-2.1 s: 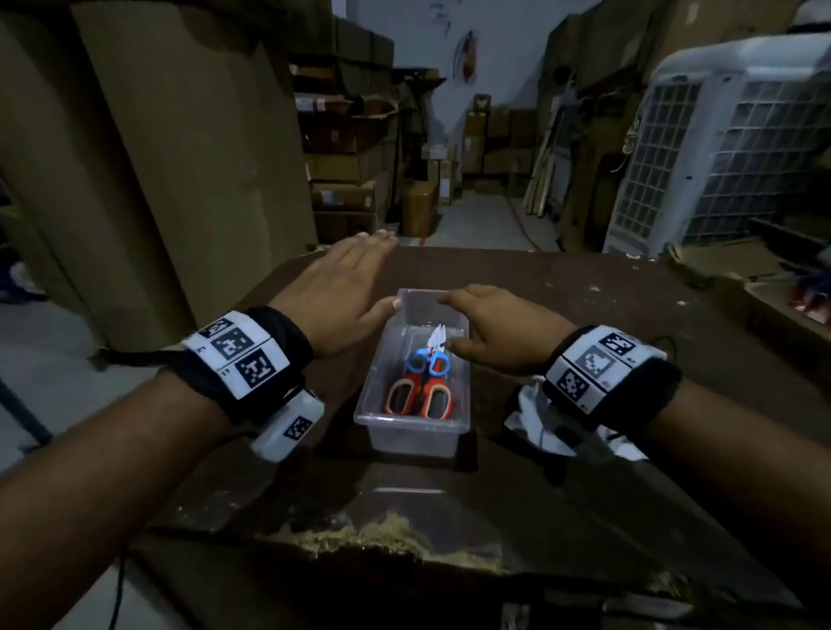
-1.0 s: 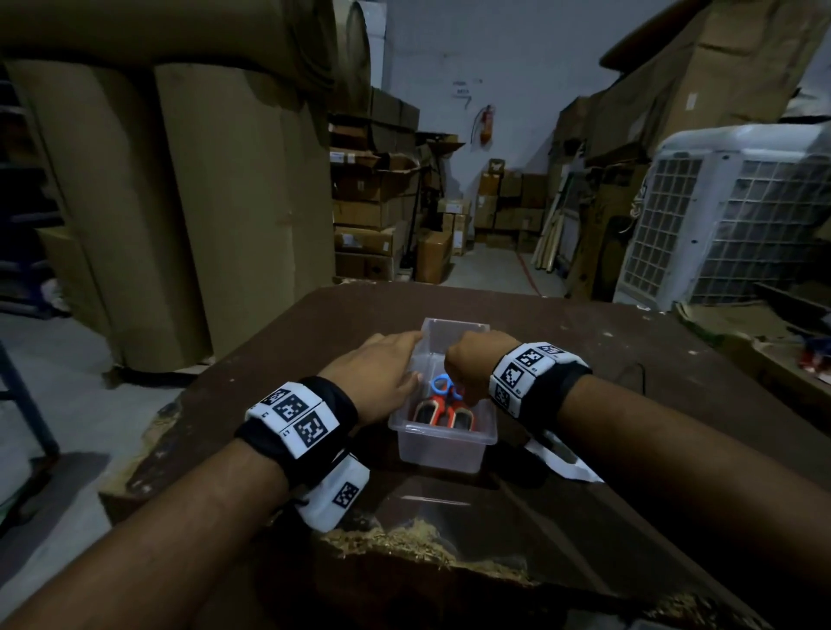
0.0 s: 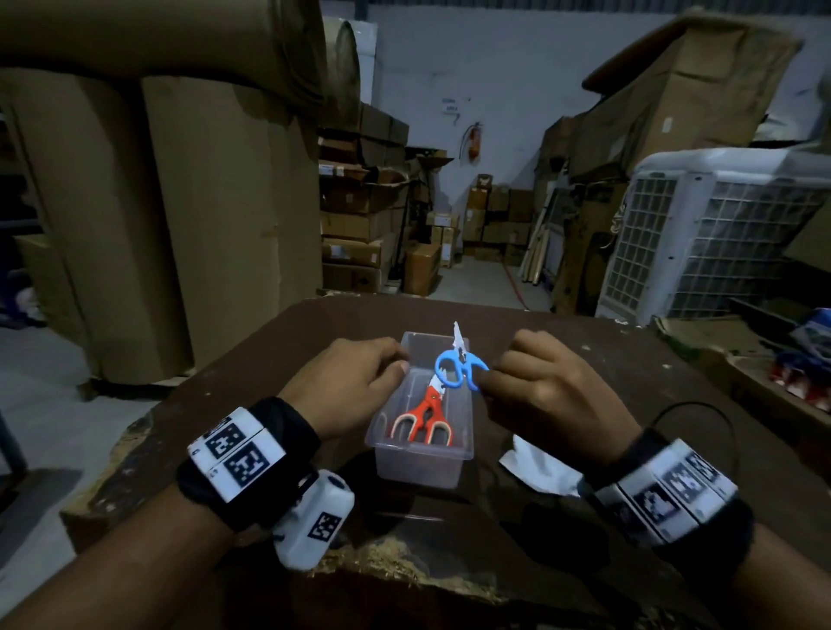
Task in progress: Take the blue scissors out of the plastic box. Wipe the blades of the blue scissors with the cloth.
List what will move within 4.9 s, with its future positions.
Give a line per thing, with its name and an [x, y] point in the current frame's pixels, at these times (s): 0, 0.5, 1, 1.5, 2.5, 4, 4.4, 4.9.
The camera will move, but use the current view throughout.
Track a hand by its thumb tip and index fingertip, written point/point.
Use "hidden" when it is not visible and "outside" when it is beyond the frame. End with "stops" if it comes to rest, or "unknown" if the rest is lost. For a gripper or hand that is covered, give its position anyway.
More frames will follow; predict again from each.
blue-handled scissors: [460, 360] [510, 390] [511, 319] [524, 331] [540, 323] [529, 311] [523, 305] [506, 269]
white cloth: [545, 468] [545, 468] [545, 468] [545, 468] [545, 468] [576, 454] [592, 416] [632, 317]
left hand: [406, 360]/[413, 351] [509, 380]/[522, 378] [513, 318]/[521, 320] [523, 333]/[522, 325] [522, 344]/[521, 338] [498, 330]/[483, 294] [494, 325]/[476, 292] [483, 289]/[460, 258]
right hand: [487, 379]/[491, 390] [552, 422]/[550, 427] [596, 291]/[565, 292] [578, 415]/[573, 398] [561, 345]/[558, 349] [570, 447]/[554, 415] [591, 392]/[597, 391] [619, 274]/[612, 266]

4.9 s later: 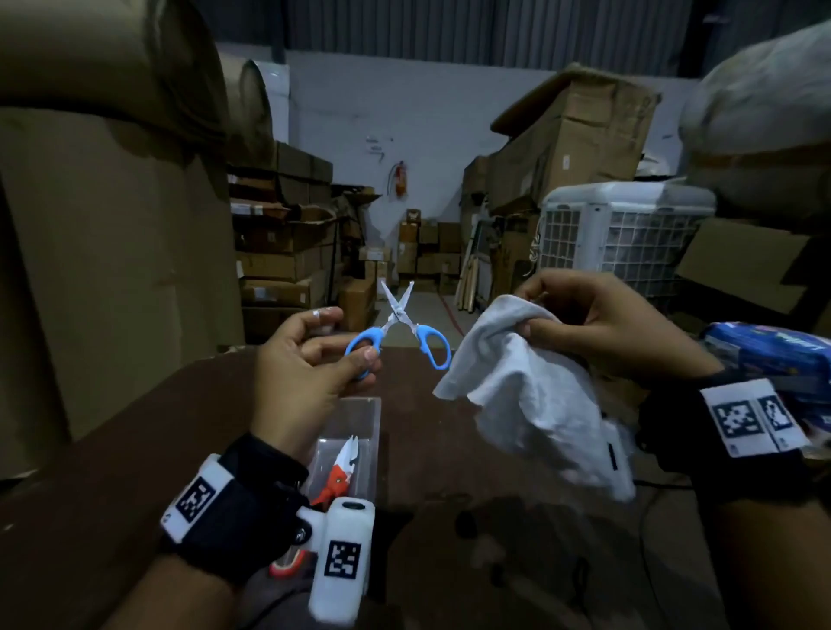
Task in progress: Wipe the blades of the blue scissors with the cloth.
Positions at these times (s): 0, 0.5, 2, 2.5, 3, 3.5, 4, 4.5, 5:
blue-handled scissors: [399, 325] [407, 253] [386, 244] [383, 241] [388, 250] [386, 249] [380, 246] [374, 239] [371, 236]
white cloth: [535, 390] [510, 341] [518, 329] [492, 319] [458, 440] [439, 444] [477, 417] [468, 395] [461, 434]
left hand: [373, 352]/[344, 315] [379, 277]/[348, 234] [356, 270]/[324, 226] [353, 266]/[323, 223] [357, 273]/[327, 233] [357, 270]/[327, 232] [353, 268]/[323, 229] [348, 263]/[315, 224] [347, 262]/[314, 223]
right hand: [522, 325]/[513, 317] [519, 280]/[523, 262] [508, 301]/[535, 289] [497, 298]/[517, 274] [477, 408]/[464, 424] [464, 494]/[458, 458] [478, 354]/[466, 328] [472, 340]/[461, 319] [469, 381]/[486, 373]

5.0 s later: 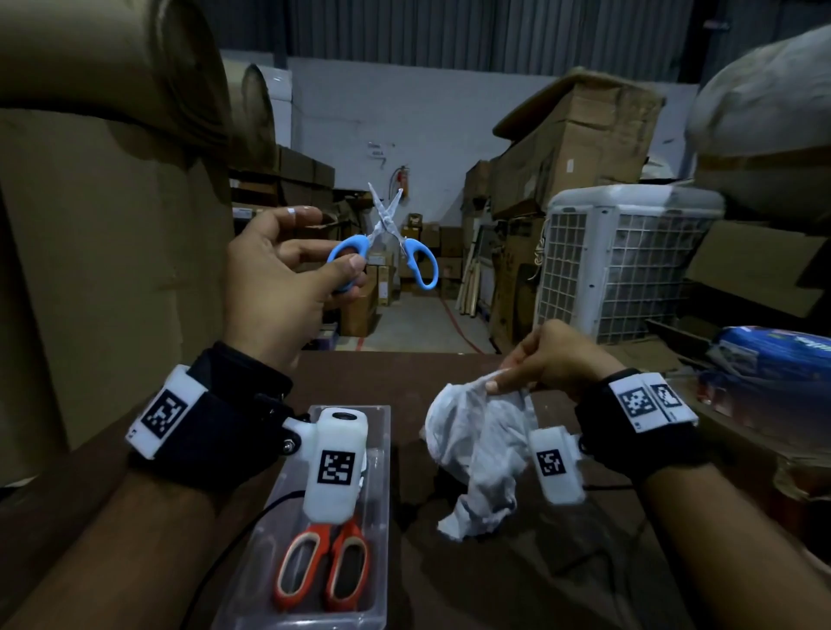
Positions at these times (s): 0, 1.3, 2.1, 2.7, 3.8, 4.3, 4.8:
blue-handled scissors: [384, 234] [391, 233] [403, 252] [426, 270] [439, 285] [447, 289] [436, 282]
white cloth: [480, 448] [489, 403] [505, 361] [508, 308] [491, 303] [511, 286] [491, 308]
left hand: [359, 262]/[323, 220] [363, 264]/[328, 223] [375, 278]/[343, 237] [391, 288]/[363, 240] [409, 300]/[377, 239] [408, 305]/[379, 239] [403, 308]/[374, 243]
right hand: [487, 390]/[504, 381] [514, 275]/[464, 303] [531, 234]/[501, 254] [502, 295]/[475, 250] [481, 298]/[456, 262] [517, 279]/[490, 232] [482, 305]/[445, 268]

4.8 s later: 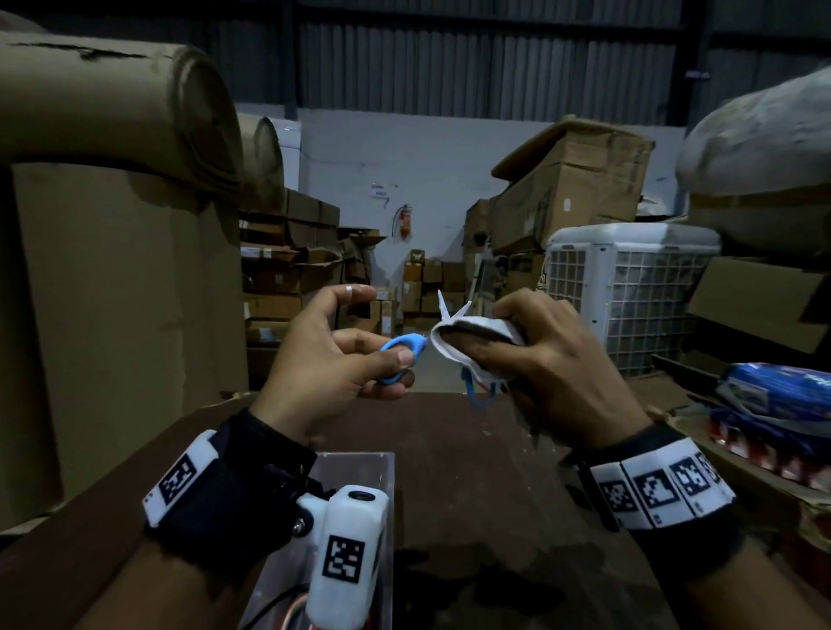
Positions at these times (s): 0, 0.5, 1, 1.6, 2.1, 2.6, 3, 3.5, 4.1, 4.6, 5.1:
blue-handled scissors: [439, 333] [434, 344] [439, 341] [435, 352] [435, 352] [432, 367] [426, 359] [416, 348] [412, 349] [422, 351] [464, 319]
white cloth: [493, 357] [525, 365] [506, 391] [518, 396] [526, 393] [508, 397] [504, 409] [518, 395] [505, 405] [480, 434] [492, 407]
left hand: [407, 359]/[378, 295] [400, 360]/[370, 299] [403, 360]/[372, 296] [400, 368]/[372, 300] [401, 368]/[374, 303] [411, 375]/[386, 309] [405, 365]/[377, 302] [394, 356]/[378, 299] [400, 368]/[403, 296] [371, 377]/[403, 290] [431, 354]/[410, 291]
right hand: [484, 354]/[448, 318] [520, 325]/[497, 301] [500, 381]/[461, 302] [525, 366]/[480, 292] [534, 359]/[479, 292] [517, 370]/[459, 307] [505, 374]/[444, 318] [526, 357]/[494, 270] [498, 350]/[497, 263] [462, 372]/[450, 321] [483, 338]/[485, 314]

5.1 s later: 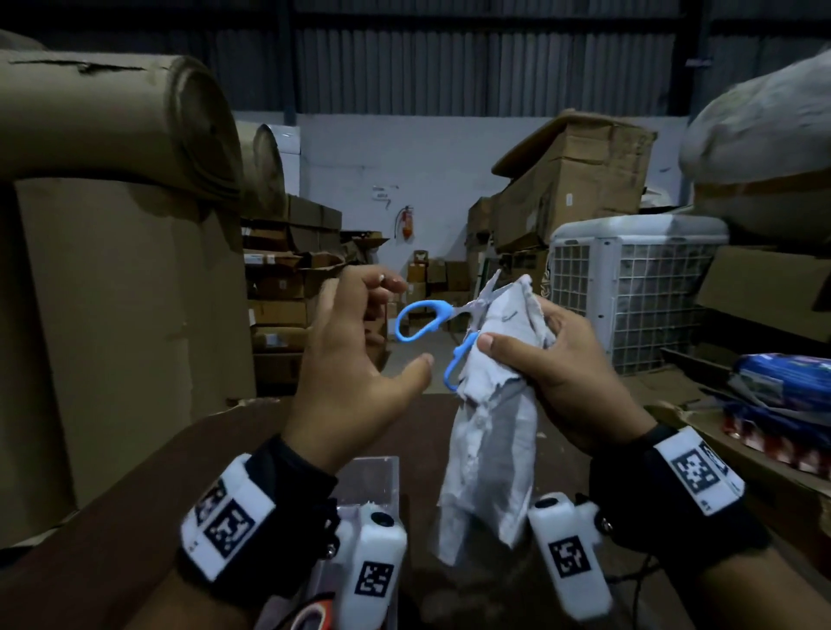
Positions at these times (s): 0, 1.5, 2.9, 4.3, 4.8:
blue-handled scissors: [462, 320] [416, 346] [424, 351] [425, 339] [435, 342]
white cloth: [493, 409] [468, 439] [459, 452] stops
left hand: [428, 356]/[404, 293] [418, 390]/[364, 237] [388, 356]/[378, 257] [418, 371]/[395, 233] [401, 363]/[402, 246]
right hand: [482, 339]/[484, 314] [481, 349]/[446, 335] [467, 344]/[459, 333] [457, 365]/[438, 360] [447, 362]/[439, 347]

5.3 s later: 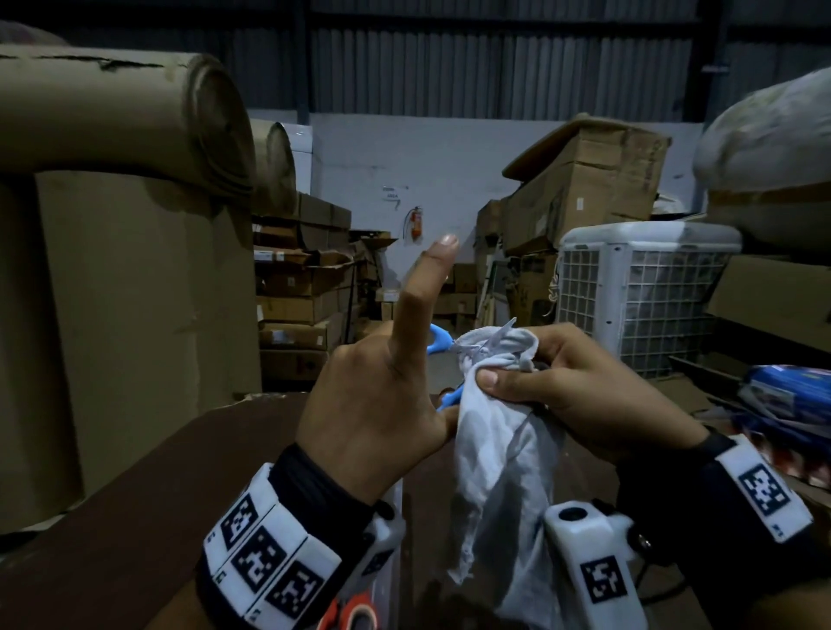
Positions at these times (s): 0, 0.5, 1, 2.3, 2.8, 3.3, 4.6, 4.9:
blue-handled scissors: [460, 351] [446, 345] [441, 345] [482, 421] [425, 375] [469, 424] hidden [397, 371]
white cloth: [504, 455] [481, 455] [506, 411] [528, 474] [569, 421] [540, 489] hidden [470, 489]
left hand: [485, 402]/[431, 239] [433, 381]/[411, 246] [443, 386]/[388, 215] [479, 463]/[459, 243] [421, 440]/[398, 210] [470, 413]/[481, 236] unknown
right hand: [476, 375]/[461, 363] [464, 361]/[454, 343] [513, 344]/[498, 317] [523, 384]/[520, 370] [619, 331]/[576, 295] [509, 395]/[505, 382] unknown

